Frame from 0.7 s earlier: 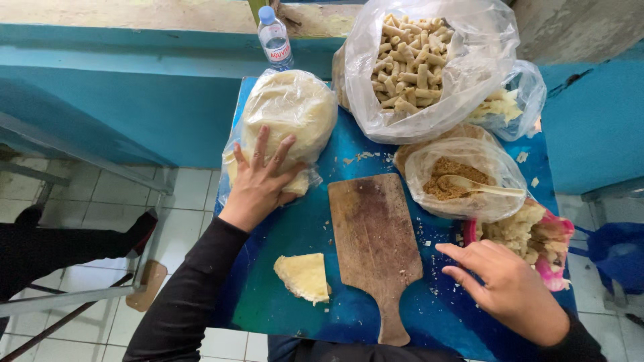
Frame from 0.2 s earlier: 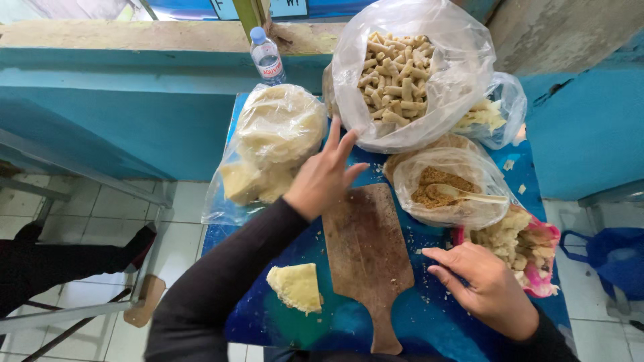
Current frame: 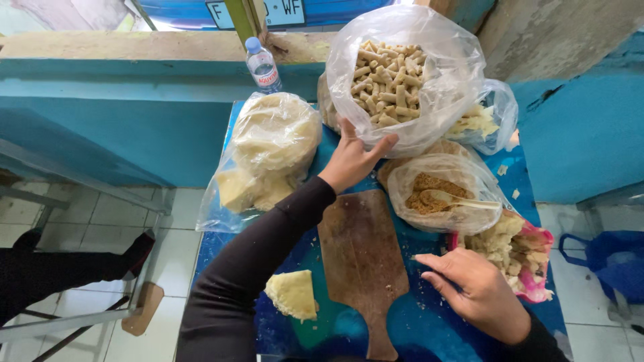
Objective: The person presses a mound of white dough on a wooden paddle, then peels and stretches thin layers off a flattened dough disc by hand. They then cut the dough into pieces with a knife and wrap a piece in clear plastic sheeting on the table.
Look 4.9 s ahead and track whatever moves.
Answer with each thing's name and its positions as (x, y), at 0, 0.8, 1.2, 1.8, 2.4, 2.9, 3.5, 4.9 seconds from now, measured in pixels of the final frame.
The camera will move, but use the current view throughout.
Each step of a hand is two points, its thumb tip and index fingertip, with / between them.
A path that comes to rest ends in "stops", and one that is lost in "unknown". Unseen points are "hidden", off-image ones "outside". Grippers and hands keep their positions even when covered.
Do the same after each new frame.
folded stack of pale dough sheets: (293, 294) (293, 294) (296, 295) (301, 278) (331, 244) (348, 251) (354, 247) (354, 255)
left hand: (394, 144)/(378, 114) (349, 188)/(340, 145) (300, 293)/(287, 265) (305, 281)/(295, 270) (327, 238)/(331, 232) (334, 233)/(357, 227) (343, 270)/(363, 222) (358, 272)/(361, 228)
right hand: (426, 278)/(422, 259) (395, 326)/(368, 308) (389, 337)/(353, 322) (420, 302)/(418, 288) (383, 294)/(388, 256) (374, 271)/(365, 256) (362, 270)/(358, 257) (370, 256)/(366, 254)

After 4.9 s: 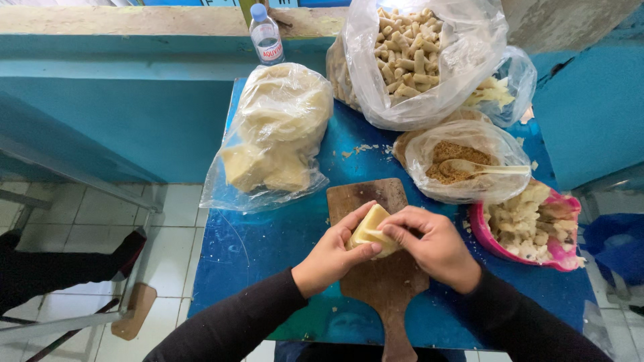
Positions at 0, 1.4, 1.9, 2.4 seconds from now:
folded stack of pale dough sheets: (372, 230) (329, 194) (331, 194) (364, 215)
left hand: (377, 248)/(375, 204) (331, 207)/(312, 173) (331, 208)/(313, 174) (365, 235)/(345, 180)
right hand: (389, 231)/(383, 230) (375, 225)/(369, 212) (363, 239)/(368, 228) (377, 243)/(372, 224)

